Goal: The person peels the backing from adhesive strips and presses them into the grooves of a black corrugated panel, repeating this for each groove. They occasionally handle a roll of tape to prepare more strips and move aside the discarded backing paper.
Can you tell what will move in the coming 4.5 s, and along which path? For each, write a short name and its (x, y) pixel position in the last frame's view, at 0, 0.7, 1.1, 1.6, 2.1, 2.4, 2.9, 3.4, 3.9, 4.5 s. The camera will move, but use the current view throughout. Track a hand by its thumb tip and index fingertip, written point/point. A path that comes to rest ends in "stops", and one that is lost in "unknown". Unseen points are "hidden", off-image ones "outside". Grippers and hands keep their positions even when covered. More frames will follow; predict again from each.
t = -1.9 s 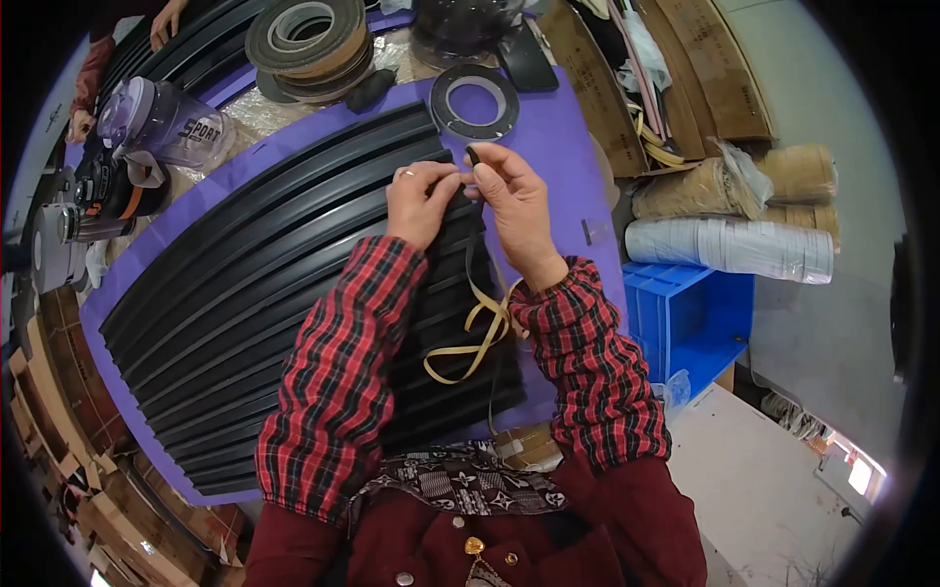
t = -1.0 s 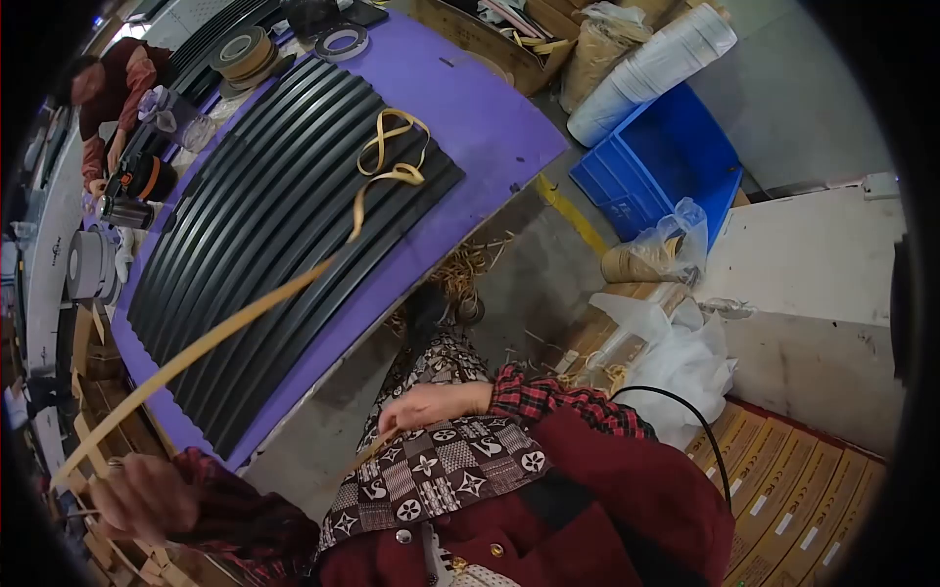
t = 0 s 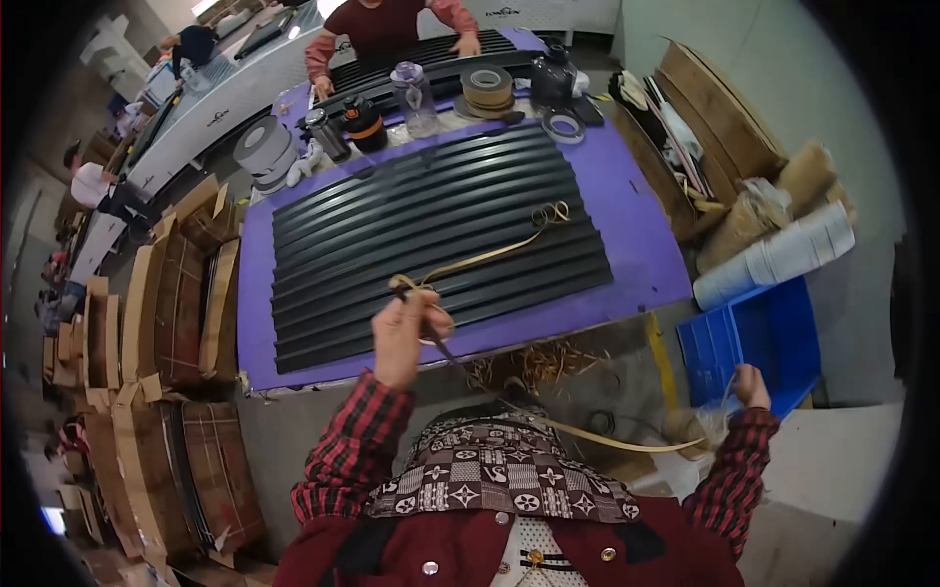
black adhesive strip with yellow backing: (477, 384) (425, 271) (433, 267) (629, 293) (707, 308) (638, 284) (551, 243) (515, 237) (497, 228) (543, 212)
left hand: (413, 293)/(435, 300) (513, 299)/(528, 313) (555, 314)/(553, 309) (498, 264)/(482, 249) (662, 373)/(669, 363) (645, 266)/(646, 265) (534, 249)/(538, 242) (516, 222)/(517, 222) (496, 210)/(504, 213) (378, 247)/(376, 252)
right hand: (734, 380)/(735, 367) (509, 298)/(496, 290) (552, 243)/(544, 233) (793, 288)/(791, 282) unknown

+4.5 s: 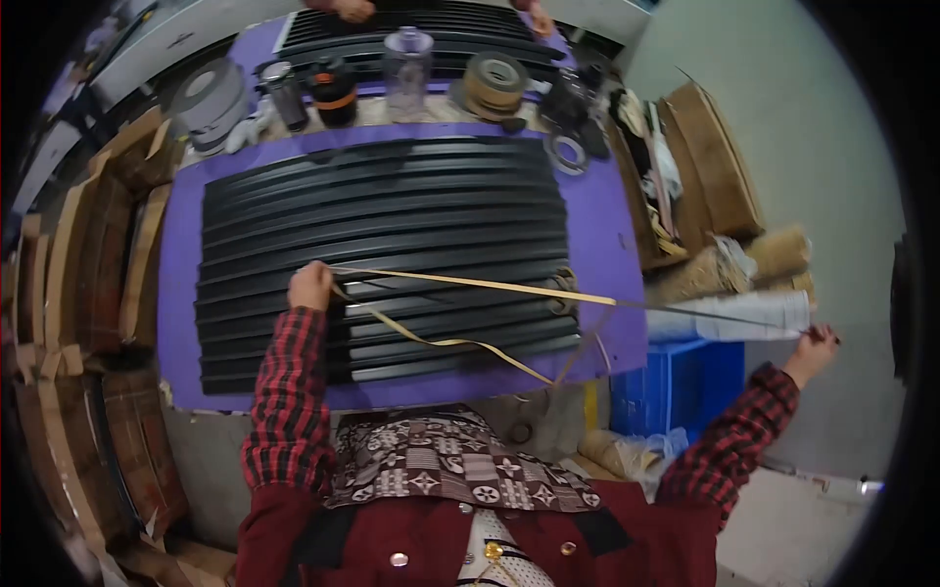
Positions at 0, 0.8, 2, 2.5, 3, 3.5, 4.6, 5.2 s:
black adhesive strip with yellow backing: (543, 292) (212, 204) (352, 197) (405, 229) (415, 214) (368, 177) (610, 306) (565, 205)
left hand: (327, 267)/(323, 271) (202, 216)/(202, 221) (206, 219)/(203, 222) (201, 223)/(200, 226) (202, 223)/(200, 226) (355, 197)/(359, 197) (616, 196)/(603, 182) (427, 161)/(426, 158)
right hand: (832, 331)/(832, 336) (217, 191)/(220, 188) (366, 176)/(362, 172) (390, 175)/(395, 176) (402, 175)/(412, 170) (278, 272)/(291, 263) (766, 226)/(767, 223) (555, 168)/(555, 169)

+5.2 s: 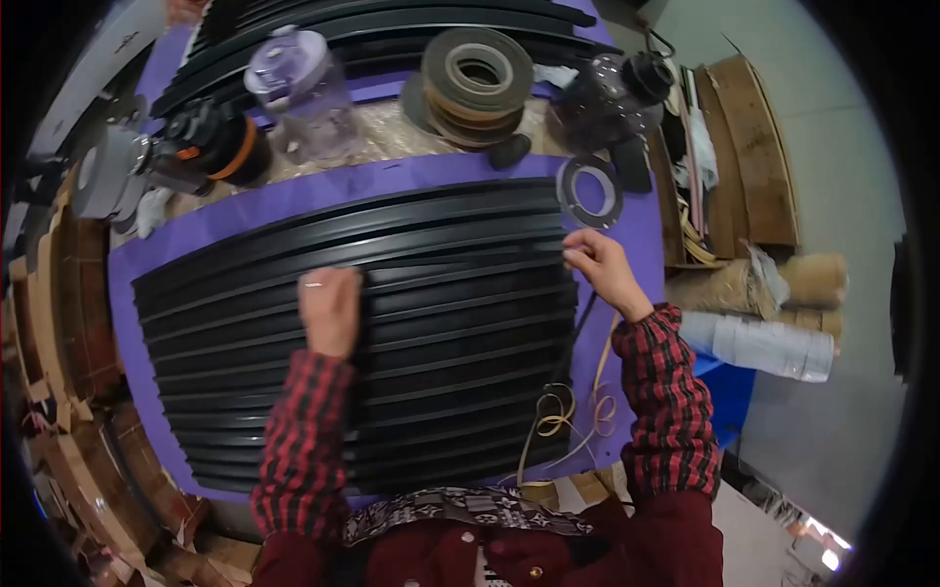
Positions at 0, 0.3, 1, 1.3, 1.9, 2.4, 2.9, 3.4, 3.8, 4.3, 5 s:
black adhesive strip with yellow backing: (570, 352) (573, 347) (551, 348) (554, 351) (604, 371) (590, 389) (386, 503) (138, 303) (137, 307) (177, 294) (357, 359)
left hand: (355, 278)/(354, 272) (282, 275)/(280, 271) (443, 229)/(443, 221) (559, 231)/(558, 228) (602, 281)/(611, 283) (301, 312)/(307, 304) (288, 437)/(296, 415) (136, 310)/(138, 307) (130, 310)/(133, 307) (139, 302)/(143, 304) (138, 304)/(142, 304)
right hand: (569, 253)/(568, 252) (564, 236)/(571, 234) (566, 236)/(570, 230) (568, 235)/(570, 229) (649, 228)/(643, 215) (838, 407)/(841, 408) unknown

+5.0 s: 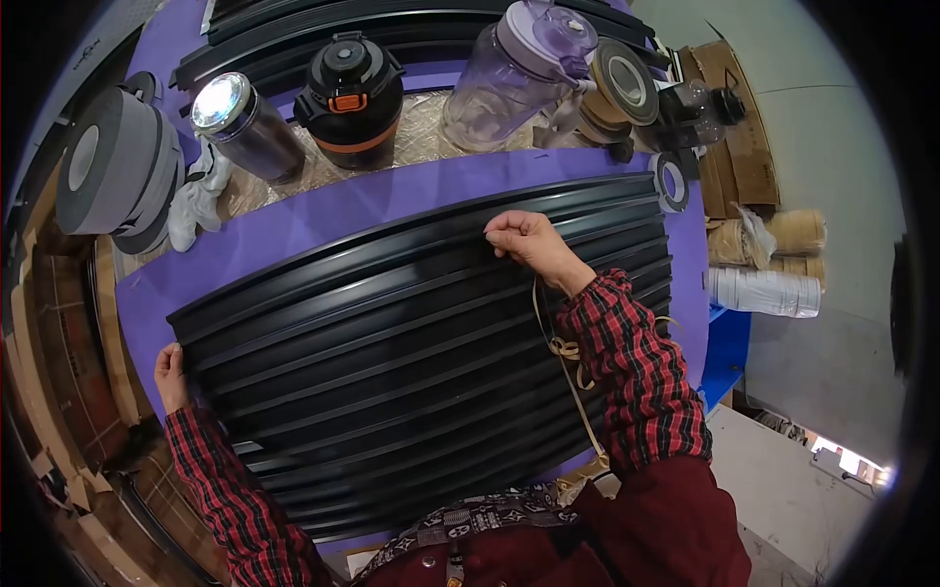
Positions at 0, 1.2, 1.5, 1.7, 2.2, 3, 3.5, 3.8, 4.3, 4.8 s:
black adhesive strip with yellow backing: (558, 346) (658, 321) (641, 312) (662, 330) (745, 290) (693, 296) (690, 286) (691, 290) (682, 295) (729, 286)
left hand: (176, 345)/(179, 344) (166, 331)/(168, 327) (246, 295)/(234, 292) (396, 273)/(386, 267) (693, 295)/(667, 256) (617, 240)/(608, 235) (439, 239)/(433, 239) (441, 237)/(436, 236) (656, 194)/(655, 192) (703, 221)/(706, 227)
right hand: (490, 235)/(489, 235) (499, 234)/(497, 210) (501, 236)/(506, 229) (589, 226)/(585, 217) (805, 270)/(802, 266) (677, 215)/(671, 208) (656, 197)/(657, 198) (656, 196)/(659, 198) (657, 196)/(658, 193) (744, 191)/(740, 184)

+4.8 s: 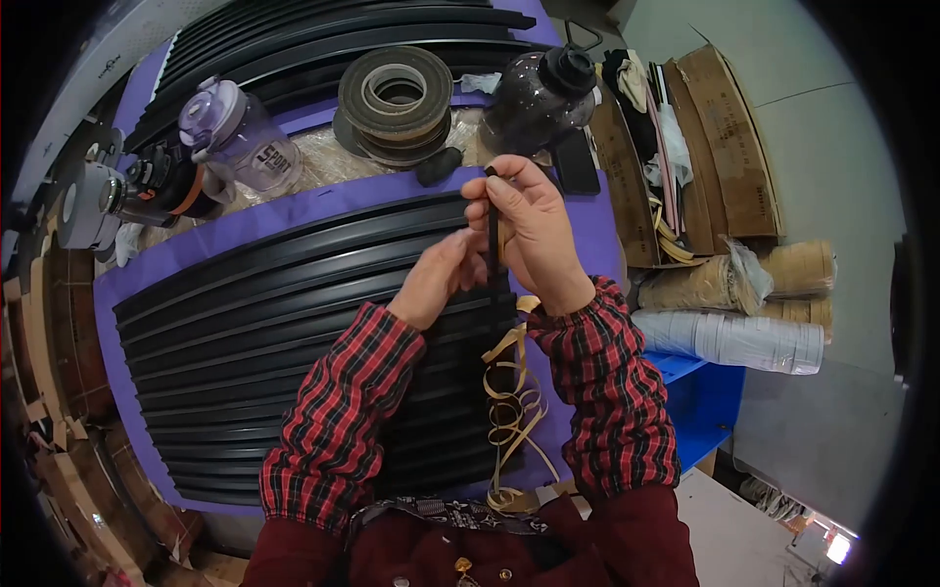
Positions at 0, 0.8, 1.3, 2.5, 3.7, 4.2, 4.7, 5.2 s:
black adhesive strip with yellow backing: (499, 338) (357, 388) (152, 423) (129, 303) (246, 369) (222, 310) (196, 349) (168, 395)
left hand: (471, 241)/(489, 250) (190, 331)/(191, 329) (124, 344)/(128, 341) (113, 310)/(118, 313) (121, 310)/(124, 311) (113, 314)/(116, 316) (115, 313)/(118, 316) (159, 328)/(187, 331)

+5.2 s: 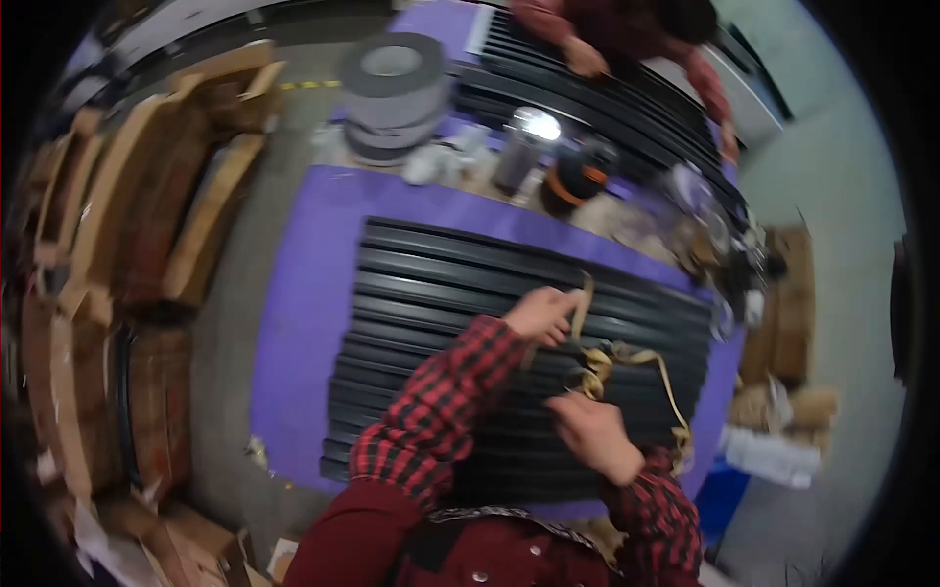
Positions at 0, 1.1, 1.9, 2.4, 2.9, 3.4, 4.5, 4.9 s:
black adhesive strip with yellow backing: (595, 360) (747, 374) (730, 377) (718, 370) (717, 368) (703, 385) (742, 466) (706, 553)
left hand: (578, 294)/(573, 308) (743, 363)/(729, 334) (689, 331)/(687, 323) (571, 257)/(571, 254) (574, 259)/(569, 257) (669, 276)/(674, 266) (691, 420)/(700, 393) (688, 461)/(687, 459)
right hand: (566, 421)/(554, 407) (828, 380)/(823, 381) (735, 322)/(731, 319) (716, 309)/(717, 310) (713, 305)/(713, 306) (713, 305)/(712, 307) (807, 435)/(810, 429) outside

